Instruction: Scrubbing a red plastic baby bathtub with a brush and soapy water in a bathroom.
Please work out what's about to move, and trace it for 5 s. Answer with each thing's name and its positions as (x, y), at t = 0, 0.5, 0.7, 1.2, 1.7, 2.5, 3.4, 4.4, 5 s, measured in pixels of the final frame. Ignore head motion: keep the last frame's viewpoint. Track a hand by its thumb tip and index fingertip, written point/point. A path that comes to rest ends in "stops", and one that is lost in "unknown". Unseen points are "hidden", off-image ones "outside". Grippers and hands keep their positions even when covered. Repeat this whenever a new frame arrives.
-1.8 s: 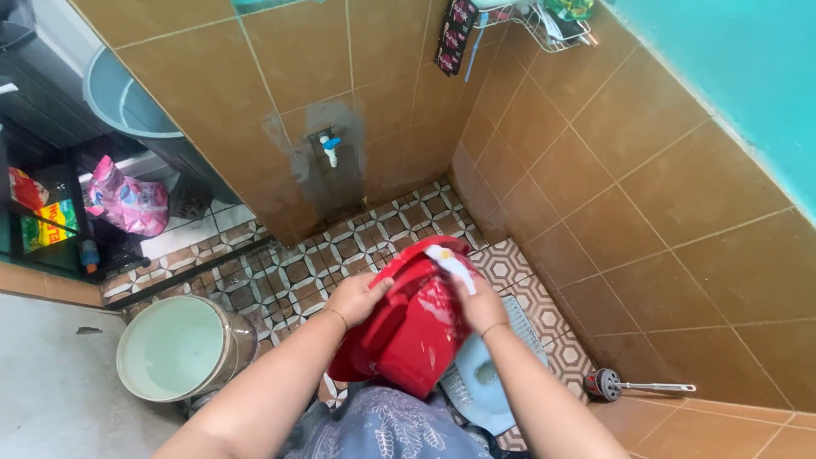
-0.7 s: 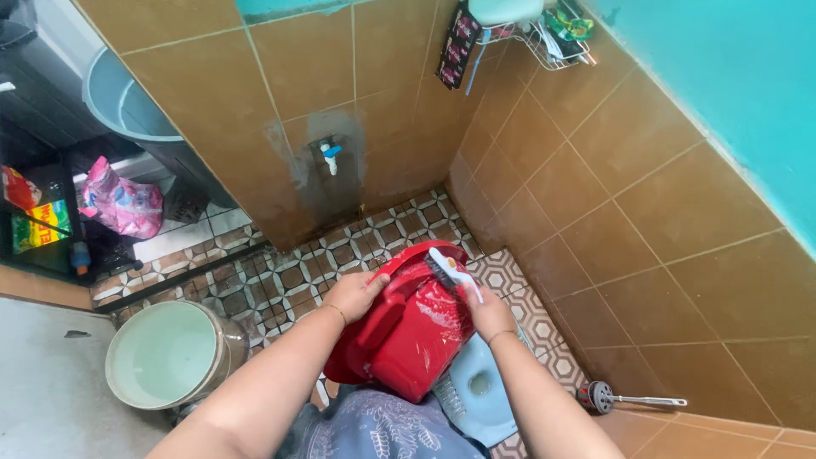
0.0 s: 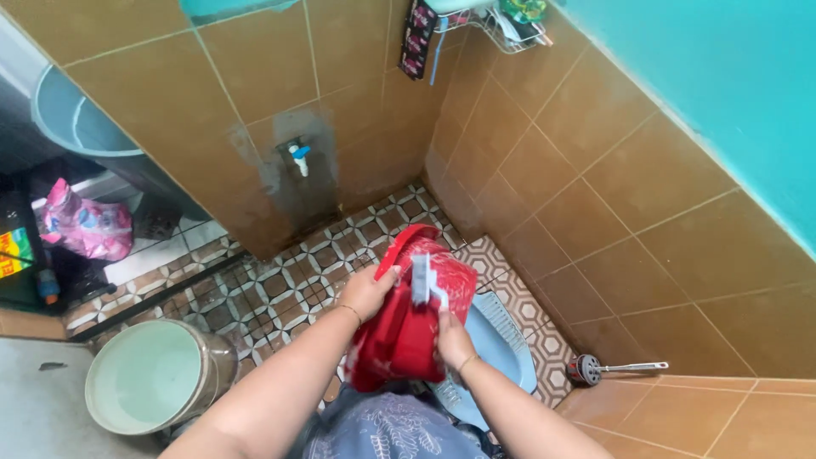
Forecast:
red plastic baby bathtub: (405, 316) (414, 298) (414, 305) (413, 297) (415, 292) (410, 291) (408, 294) (419, 277) (421, 283)
white scrub brush: (426, 283) (421, 312) (419, 285) (428, 289) (433, 304) (436, 323) (426, 263) (411, 289) (453, 249)
left hand: (397, 269)/(391, 281) (387, 258)/(387, 270) (391, 264)/(388, 271) (391, 260)/(387, 269) (391, 253)/(387, 263) (382, 248)/(383, 259) (386, 249)/(385, 264) (391, 260)/(383, 268) (400, 270)/(393, 273)
right hand: (445, 305)/(433, 323) (437, 328)/(434, 337) (433, 303)/(431, 318) (442, 305)/(452, 303) (451, 315)/(458, 325) (454, 339)/(463, 348) (441, 280)/(445, 284) (419, 306)/(436, 312) (460, 263)/(463, 279)

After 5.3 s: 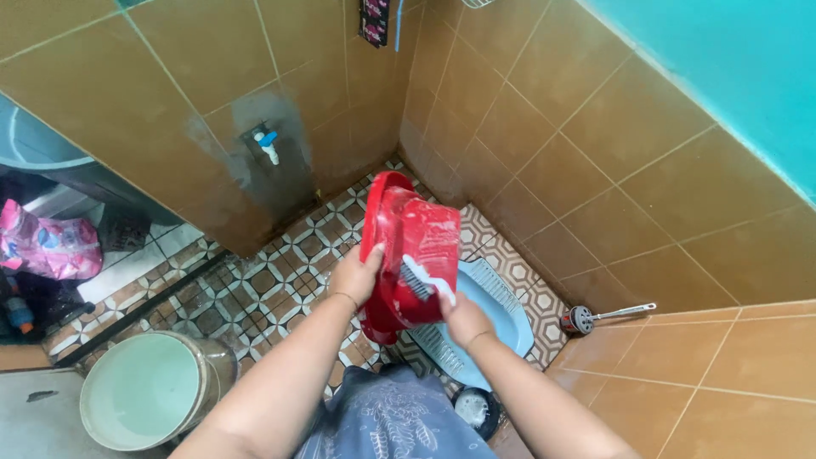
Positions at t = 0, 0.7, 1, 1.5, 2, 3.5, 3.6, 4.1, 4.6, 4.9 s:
red plastic baby bathtub: (405, 258) (402, 258) (388, 250) (387, 251) (394, 249) (385, 236) (378, 243) (392, 254) (379, 255) (370, 243)
white scrub brush: (426, 280) (439, 254) (408, 290) (390, 282) (394, 279) (452, 252) (452, 252) (421, 286) (406, 297) (390, 287)
left hand: (381, 246)/(375, 250) (376, 244)/(371, 250) (355, 235)/(354, 242) (351, 234)/(353, 244) (359, 231)/(362, 237) (351, 229)/(360, 235) (357, 233)/(361, 231) (373, 255)/(373, 252) (357, 249)/(356, 245) (351, 273)/(351, 259)
right hand: (443, 291)/(450, 301) (449, 274)/(460, 275) (422, 310)/(424, 323) (407, 306)/(408, 311) (410, 305)/(419, 312) (462, 275)/(466, 279) (465, 268)/(468, 280) (437, 302)/(442, 313) (420, 315)/(429, 324) (400, 305)/(409, 317)

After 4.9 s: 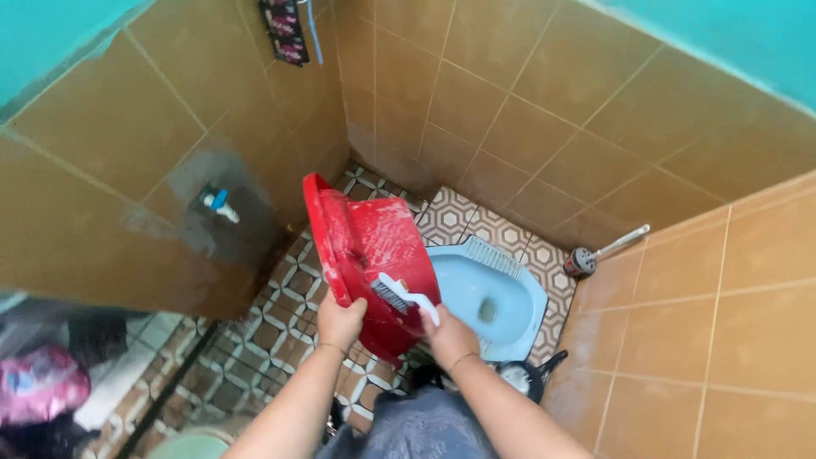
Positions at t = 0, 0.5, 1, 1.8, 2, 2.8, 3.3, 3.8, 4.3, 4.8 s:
red plastic baby bathtub: (370, 261) (366, 245) (419, 249) (364, 230) (365, 224) (333, 223) (327, 225) (327, 225) (316, 229) (305, 239)
white scrub brush: (405, 297) (516, 374) (537, 424) (465, 295) (414, 220) (402, 241) (400, 251) (385, 276) (413, 281) (443, 296)
left hand: (363, 299)/(357, 284) (358, 277)/(350, 270) (392, 281)/(382, 254) (340, 231)/(331, 222) (343, 233)/(340, 229) (314, 232)/(310, 221) (310, 243)/(305, 233) (298, 247)/(296, 237) (286, 248)/(285, 239) (278, 254)/(277, 244)
right hand: (422, 311)/(434, 319) (516, 387)/(506, 397) (536, 432)/(544, 448) (467, 336)/(468, 325) (417, 251)/(426, 245) (409, 268)/(410, 268) (407, 286)/(401, 295) (397, 305)/(400, 308) (420, 315)/(414, 318) (447, 322)/(433, 329)

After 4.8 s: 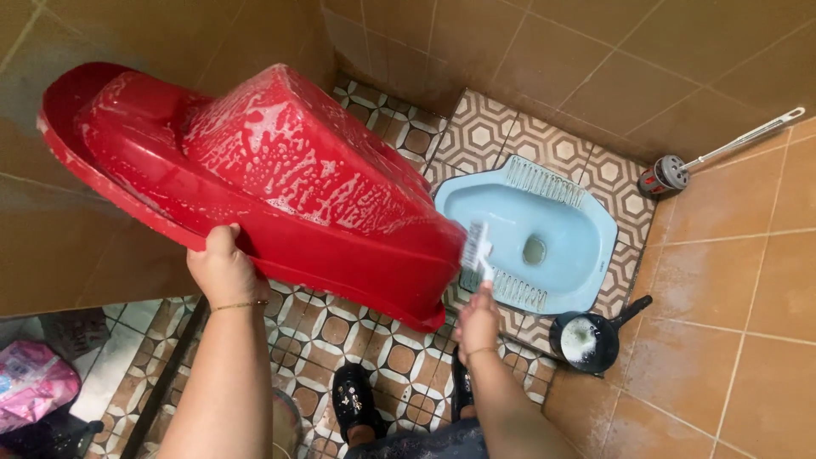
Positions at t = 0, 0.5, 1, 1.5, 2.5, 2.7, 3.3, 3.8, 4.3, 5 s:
red plastic baby bathtub: (268, 198) (271, 189) (270, 180) (283, 187) (279, 187) (280, 178) (255, 182) (396, 252) (420, 256) (435, 263)
white scrub brush: (478, 252) (443, 243) (336, 281) (296, 249) (356, 283) (327, 273) (347, 278) (432, 307) (455, 309) (418, 279)
left hand: (229, 226)/(225, 211) (243, 220)/(242, 213) (223, 235)/(247, 228) (266, 249)/(268, 226) (246, 242)/(259, 225) (271, 244)/(285, 245) (294, 246)/(309, 245) (347, 269)/(355, 257) (361, 264)/(378, 256) (358, 276)/(380, 266)
right hand: (488, 286)/(469, 297) (452, 283)/(442, 284) (357, 310)/(381, 307) (321, 278)/(352, 279) (374, 314)/(397, 313) (340, 306)/(369, 309) (366, 310)/(385, 312) (444, 344)/(465, 346) (472, 336)/(490, 339) (432, 306)/(455, 306)

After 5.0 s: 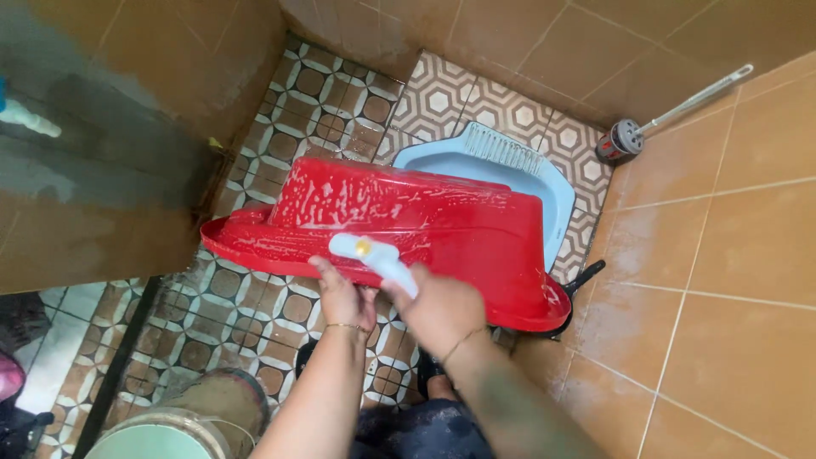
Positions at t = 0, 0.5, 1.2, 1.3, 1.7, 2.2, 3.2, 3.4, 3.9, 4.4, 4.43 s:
red plastic baby bathtub: (395, 240) (396, 242) (359, 206) (361, 205) (363, 202) (347, 208) (345, 221) (343, 229) (343, 238) (332, 242) (331, 245)
white scrub brush: (374, 258) (493, 269) (538, 336) (552, 338) (548, 331) (474, 245) (467, 279) (497, 267) (492, 303) (468, 284) (471, 282)
left hand: (313, 256)/(339, 245) (389, 261)/(400, 257) (320, 204)/(321, 198) (317, 201)/(317, 193) (318, 204)/(331, 202) (366, 233)/(365, 225) (369, 252)/(378, 245) (366, 261)/(363, 244) (366, 271)/(364, 257) (334, 281)/(333, 262) (326, 284)/(327, 265)
right hand: (389, 285)/(413, 283) (507, 301)/(524, 307) (545, 342)/(550, 349) (533, 341)/(536, 350) (554, 345)/(547, 358) (500, 273)/(512, 269) (505, 304)/(506, 308) (516, 307)/(517, 314) (533, 330)/(525, 340) (501, 311)/(500, 310) (503, 309)/(504, 309)

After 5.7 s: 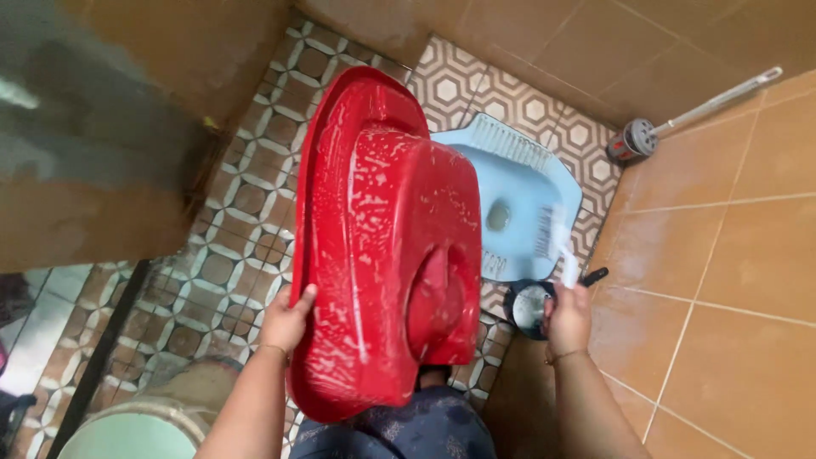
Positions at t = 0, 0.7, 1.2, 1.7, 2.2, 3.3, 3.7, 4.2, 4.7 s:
red plastic baby bathtub: (389, 249) (388, 228) (395, 237) (394, 231) (395, 234) (396, 235) (385, 232) (346, 222) (347, 228)
white scrub brush: (558, 245) (527, 321) (481, 217) (448, 168) (423, 163) (413, 241) (395, 256) (434, 214) (445, 236)
left hand: (312, 287)/(314, 286) (303, 258)/(298, 272) (330, 264)/(310, 282) (331, 260)/(317, 285) (332, 261)/(318, 284) (330, 261)/(314, 285) (320, 266)/(304, 289) (290, 258)/(285, 283) (287, 267)/(275, 302)
right hand: (559, 280)/(550, 288) (528, 336)/(519, 346) (499, 267)/(495, 262) (463, 197)/(476, 200) (436, 196)/(443, 208) (425, 279)/(430, 281) (418, 288)/(424, 289) (443, 234)/(453, 246) (460, 245)/(469, 254)

